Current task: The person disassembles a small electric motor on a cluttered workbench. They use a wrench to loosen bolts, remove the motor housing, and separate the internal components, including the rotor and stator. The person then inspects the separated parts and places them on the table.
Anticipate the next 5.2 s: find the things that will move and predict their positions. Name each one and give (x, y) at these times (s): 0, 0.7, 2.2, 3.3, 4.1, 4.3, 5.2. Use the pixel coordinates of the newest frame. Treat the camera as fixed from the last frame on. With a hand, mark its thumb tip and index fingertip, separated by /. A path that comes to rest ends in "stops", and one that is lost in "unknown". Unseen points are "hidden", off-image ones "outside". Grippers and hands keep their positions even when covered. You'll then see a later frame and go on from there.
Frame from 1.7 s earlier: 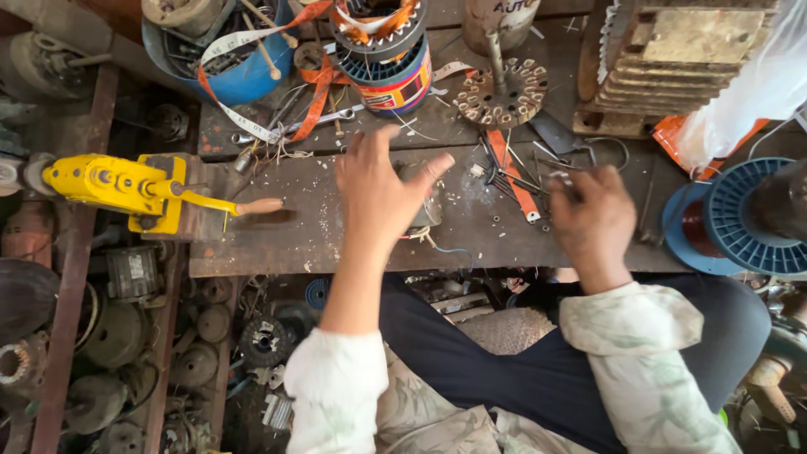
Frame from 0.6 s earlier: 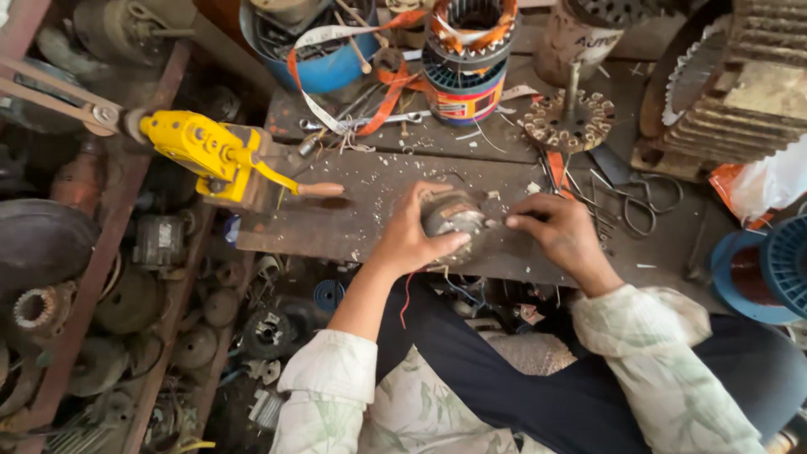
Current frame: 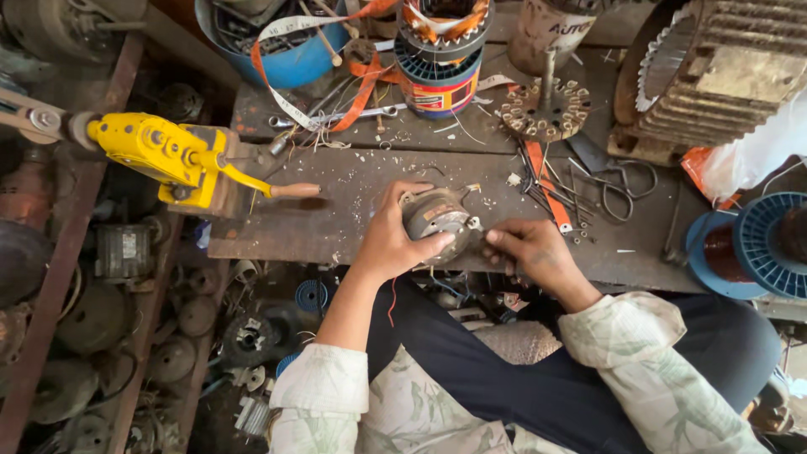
motor stator with copper windings and flanged frame: (436, 219) (439, 210) (437, 203) (460, 219) (459, 215) (462, 222) (453, 220)
silver cup-shaped motor end cover: (444, 227) (449, 217) (453, 210) (474, 229) stops
small open-ended steel wrench: (480, 230) (467, 230) (633, 240) (649, 249) stops
left hand: (447, 237)/(422, 190) (456, 224)/(429, 182) (449, 210)/(398, 190) (460, 198)/(439, 172) (457, 194)/(437, 175) (460, 197)/(444, 183) (424, 180)/(421, 179)
right hand: (490, 237)/(484, 246) (466, 288)/(440, 255) (640, 271)/(632, 259) (506, 223)/(504, 216) (491, 204)/(499, 200) (491, 206)/(496, 203) (493, 212)/(498, 199)

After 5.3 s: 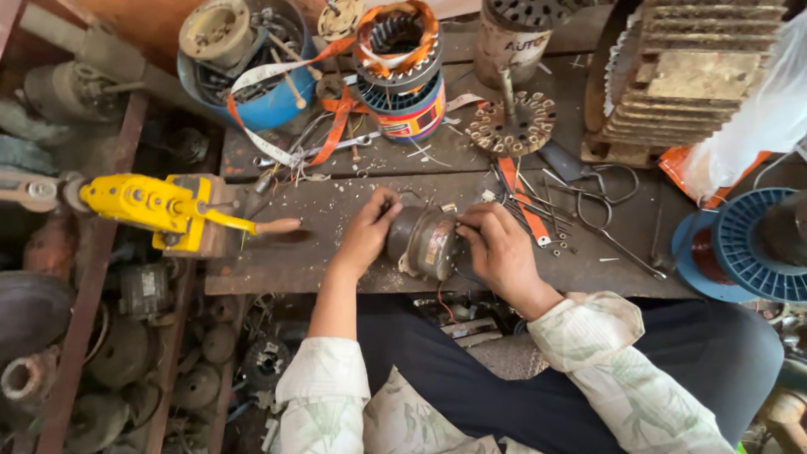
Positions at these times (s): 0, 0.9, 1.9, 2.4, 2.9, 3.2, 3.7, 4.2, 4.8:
long thin motor bolt: hidden hidden hidden hidden (461, 221) (449, 242) (466, 261) (488, 255) (495, 255)
left hand: (400, 208)/(397, 204) (411, 188)/(404, 185) (411, 188)/(406, 199) (410, 189)/(406, 205) (315, 173)/(320, 178) (408, 255)/(396, 251) (432, 274)/(427, 262) (462, 269)/(469, 253) (464, 269)/(478, 253)
right hand: (463, 229)/(465, 219) (462, 231)/(464, 220) (460, 236)/(462, 225) (461, 231)/(464, 222) (471, 231)/(476, 223) (487, 238)/(488, 225) (496, 261)/(495, 249) (513, 256)/(505, 243) (518, 250)/(513, 243)

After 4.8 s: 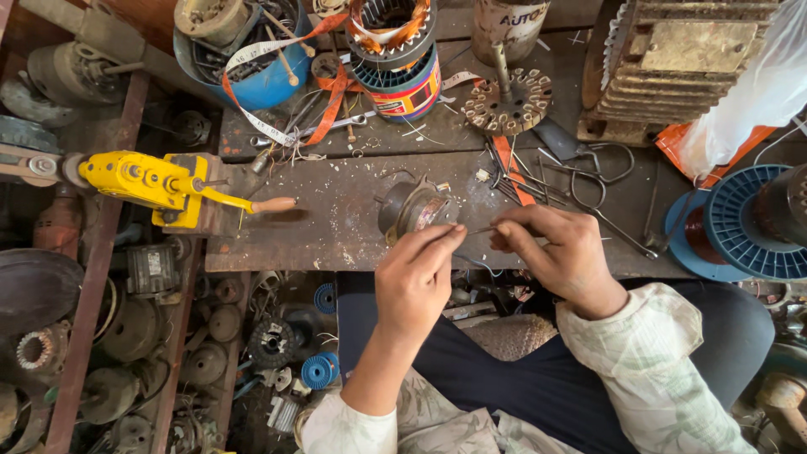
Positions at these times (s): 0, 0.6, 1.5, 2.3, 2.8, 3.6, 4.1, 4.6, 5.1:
motor stator with copper windings and flanged frame: (414, 208) (414, 208) (387, 216) (404, 241) (399, 250) (424, 269) (424, 275) (419, 274) (430, 269)
rotor with shaft and dark end cover: (395, 206) (395, 206) (361, 221) (505, 196) (464, 204) (468, 195) (469, 198) (472, 193) (472, 193)
silver cup-shaped motor end cover: (431, 211) (431, 211) (412, 218) hidden hidden hidden hidden (395, 245) (393, 247)
left hand: (448, 243)/(461, 227) (459, 230)/(473, 214) (385, 244)/(348, 199) (349, 258)/(392, 213) (343, 267)/(398, 216) (371, 258)/(444, 229) (394, 239)/(459, 223) (378, 244)/(437, 204) (355, 273)/(409, 202)
right hand: (505, 226)/(500, 219) (499, 232)/(500, 221) (475, 217)/(484, 186) (520, 233)/(506, 169) (452, 234)/(476, 176) (454, 216)/(486, 171) (455, 217)/(487, 172) (502, 209)/(513, 182) (441, 331)/(464, 219)

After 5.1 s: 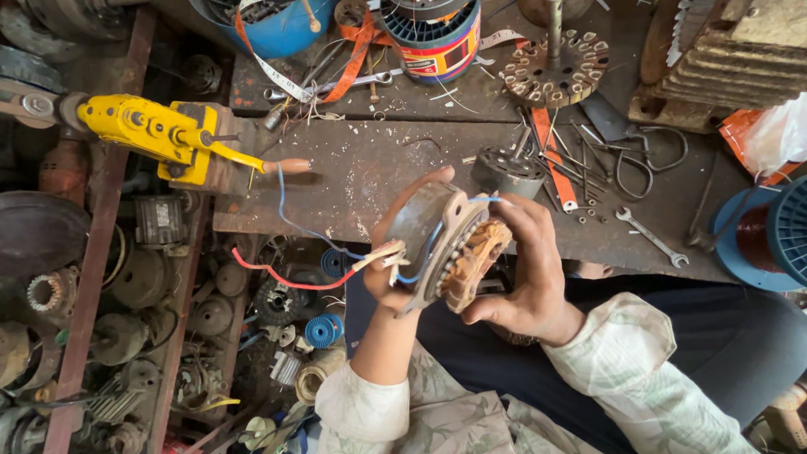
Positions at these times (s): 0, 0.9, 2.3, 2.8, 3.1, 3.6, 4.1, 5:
motor stator with copper windings and flanged frame: (462, 256) (510, 242) (516, 282) (527, 276) (547, 246) (560, 207) (555, 202) (512, 220)
silver cup-shaped motor end cover: (422, 230) (461, 229) (424, 209) (274, 191) (351, 190) (424, 176) stops
left hand: (379, 256)/(441, 177) (468, 248)/(440, 187) (475, 220)/(365, 159) (187, 216)/(256, 138) (296, 191)/(353, 157) (405, 159)/(401, 148) (531, 241)/(476, 150) (543, 267)/(476, 167)
right hand: (468, 323)/(504, 202) (465, 300)/(512, 189) (572, 218)/(490, 239) (602, 235)/(481, 258) (622, 204)/(536, 195) (650, 209)/(558, 169) (611, 269)/(586, 144) (570, 263)/(526, 174)

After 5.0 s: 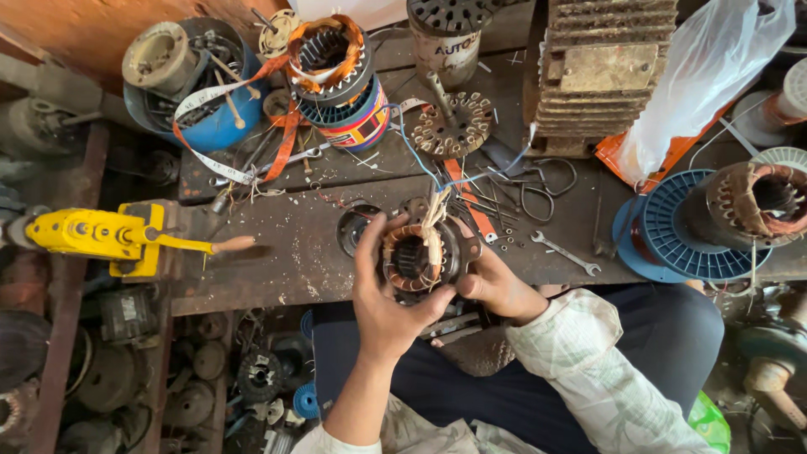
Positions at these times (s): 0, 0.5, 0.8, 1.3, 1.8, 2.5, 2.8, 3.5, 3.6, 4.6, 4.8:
motor stator with copper windings and flanged frame: (421, 256) (408, 264) (411, 189) outside outside hidden hidden hidden hidden hidden hidden
rotor with shaft and dark end cover: (424, 216) (424, 216) (424, 216) (424, 216) (424, 216) (417, 222) (431, 218) (420, 258) (418, 268) (424, 290) (436, 294)
left hand: (451, 291)/(381, 218) (428, 289)/(384, 240) (365, 280)/(292, 235) (345, 253)/(314, 232) (350, 252)/(321, 234) (388, 272)/(326, 215) (385, 267)/(322, 217) (415, 302)/(371, 260) (404, 305)/(375, 260) (424, 320)/(390, 296) (423, 312)/(418, 325)
right hand: (470, 284)/(435, 215) (450, 243)/(438, 241) (463, 183)/(444, 176) outside outside (418, 210)/(420, 183) (437, 196)/(439, 185) (456, 239)/(453, 230) (448, 246)/(451, 226) (444, 340)/(436, 220) (468, 315)/(437, 232)

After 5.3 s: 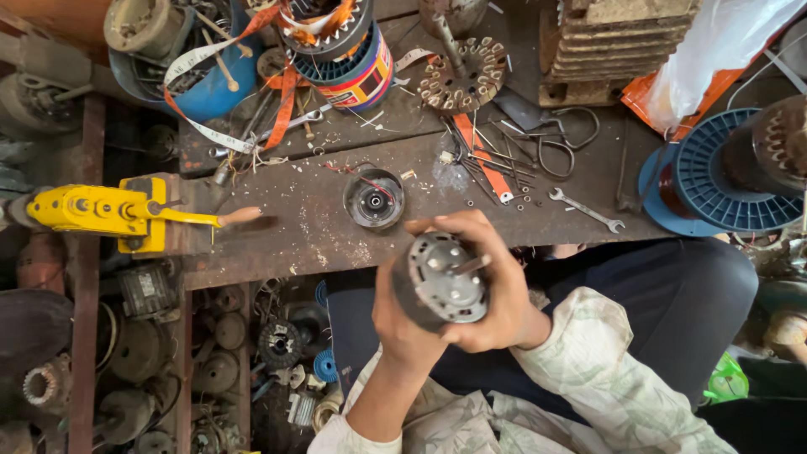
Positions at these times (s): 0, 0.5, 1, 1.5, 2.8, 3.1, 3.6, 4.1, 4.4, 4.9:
rotor with shaft and dark end cover: (443, 280) (480, 316) (504, 257) (522, 265) (465, 252) (473, 257) (481, 270) (430, 337) (390, 305) (403, 303)
left hand: (465, 278)/(432, 251) (489, 368)/(473, 292) (534, 337)/(464, 263) (597, 353)/(465, 256) (504, 326)/(421, 233) (502, 302)/(441, 237) (512, 308)/(454, 260) (395, 302)/(437, 282) (344, 286)/(384, 264) (350, 303)/(382, 268)
right hand: (441, 339)/(441, 219) (485, 381)/(508, 257) (591, 237)/(479, 186) (586, 233)/(450, 203) (537, 214)/(468, 206) (539, 218)/(480, 226) (523, 217)/(482, 240) (427, 316)/(417, 295) (407, 341)/(393, 289) (421, 293)/(418, 298)

